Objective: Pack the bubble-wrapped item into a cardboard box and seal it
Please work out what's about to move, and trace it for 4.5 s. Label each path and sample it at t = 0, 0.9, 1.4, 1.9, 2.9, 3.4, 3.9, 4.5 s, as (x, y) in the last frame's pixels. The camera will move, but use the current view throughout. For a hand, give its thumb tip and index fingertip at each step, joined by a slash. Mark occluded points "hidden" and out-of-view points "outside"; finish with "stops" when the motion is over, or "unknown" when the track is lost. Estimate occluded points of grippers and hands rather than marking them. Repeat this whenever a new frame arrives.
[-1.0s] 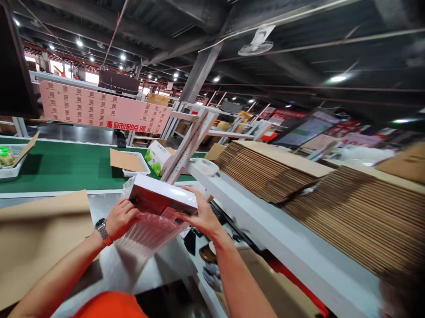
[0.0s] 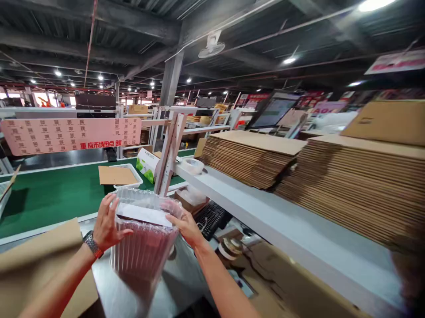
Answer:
dark printed product box: (141, 234) (144, 236) (141, 231) (139, 233) (134, 231) (134, 228) (129, 231) (125, 233)
clear air-column wrap bag: (141, 243) (148, 233) (146, 228) (143, 229) (103, 228) (108, 221) (105, 229) (105, 234)
yellow tape dispenser with tape roll: hidden (176, 243) (180, 242) (183, 241) (152, 194) (173, 269) (173, 245) (172, 221)
left hand: (132, 225)/(121, 198) (141, 222)/(148, 202) (133, 214)/(141, 201) (134, 211)/(140, 200) (143, 213)/(141, 210) (141, 209)/(141, 208) (140, 212)/(139, 205) (123, 213)/(124, 197)
right hand: (165, 212)/(163, 201) (162, 227)/(160, 211) unknown

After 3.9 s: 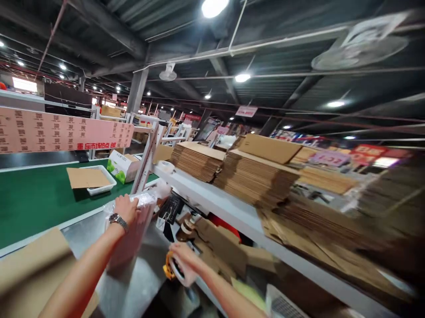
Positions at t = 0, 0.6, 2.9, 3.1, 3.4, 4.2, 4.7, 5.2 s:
clear air-column wrap bag: (130, 230) (131, 234) (102, 285) stops
yellow tape dispenser with tape roll: (180, 231) (177, 212) hidden hidden (155, 237) stops
brown cardboard box: (37, 274) (37, 274) (76, 218) (98, 197) (113, 203) (103, 255) (78, 276) (68, 296)
left hand: (138, 210)/(135, 204) (123, 213)/(120, 198) outside outside unknown

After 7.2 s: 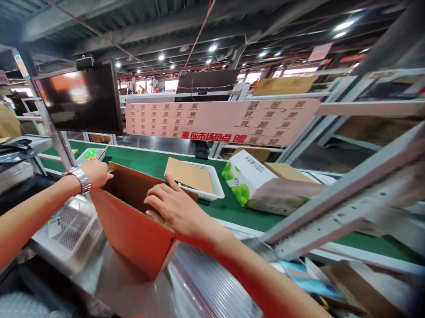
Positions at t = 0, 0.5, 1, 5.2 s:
brown cardboard box: (138, 221) (139, 219) (141, 219) (153, 254)
left hand: (119, 175)/(98, 177) (120, 190)/(109, 192) (124, 184)/(118, 176) (137, 180)/(132, 197)
right hand: (147, 208)/(149, 208) (188, 216)/(171, 225) (171, 206)/(199, 177) unknown

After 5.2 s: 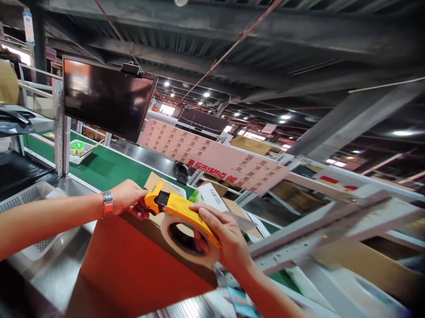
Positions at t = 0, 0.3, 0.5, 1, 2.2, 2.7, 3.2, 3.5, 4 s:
yellow tape dispenser with tape roll: hidden (174, 219) (169, 215) (148, 201) (224, 247) (244, 266) outside outside outside
brown cardboard box: (146, 265) (146, 262) (146, 262) (146, 262) (149, 252) (151, 254) (146, 248) (145, 248) (157, 254)
left hand: (165, 193)/(153, 209) (137, 189)/(129, 203) (122, 179)/(116, 193) (113, 205)/(107, 216) (129, 211)/(131, 195) (155, 255)/(168, 202) (147, 259)/(174, 222) (145, 246)/(173, 219) (145, 253)/(179, 221)

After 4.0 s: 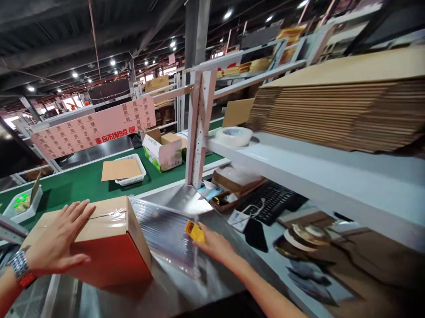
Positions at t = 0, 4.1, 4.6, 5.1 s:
brown cardboard box: (100, 243) (108, 232) (117, 236) (119, 242)
left hand: (89, 252)/(94, 206) (58, 228)/(59, 212) (73, 218)/(72, 197) (74, 219)/(72, 199)

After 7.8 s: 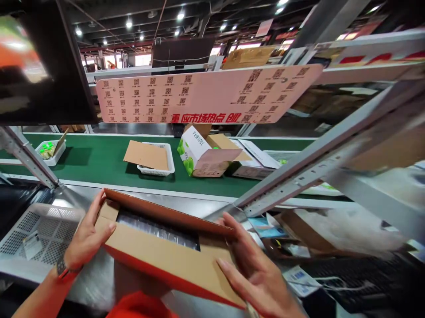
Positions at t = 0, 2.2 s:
left hand: (114, 218)/(103, 189) (109, 214)/(112, 204)

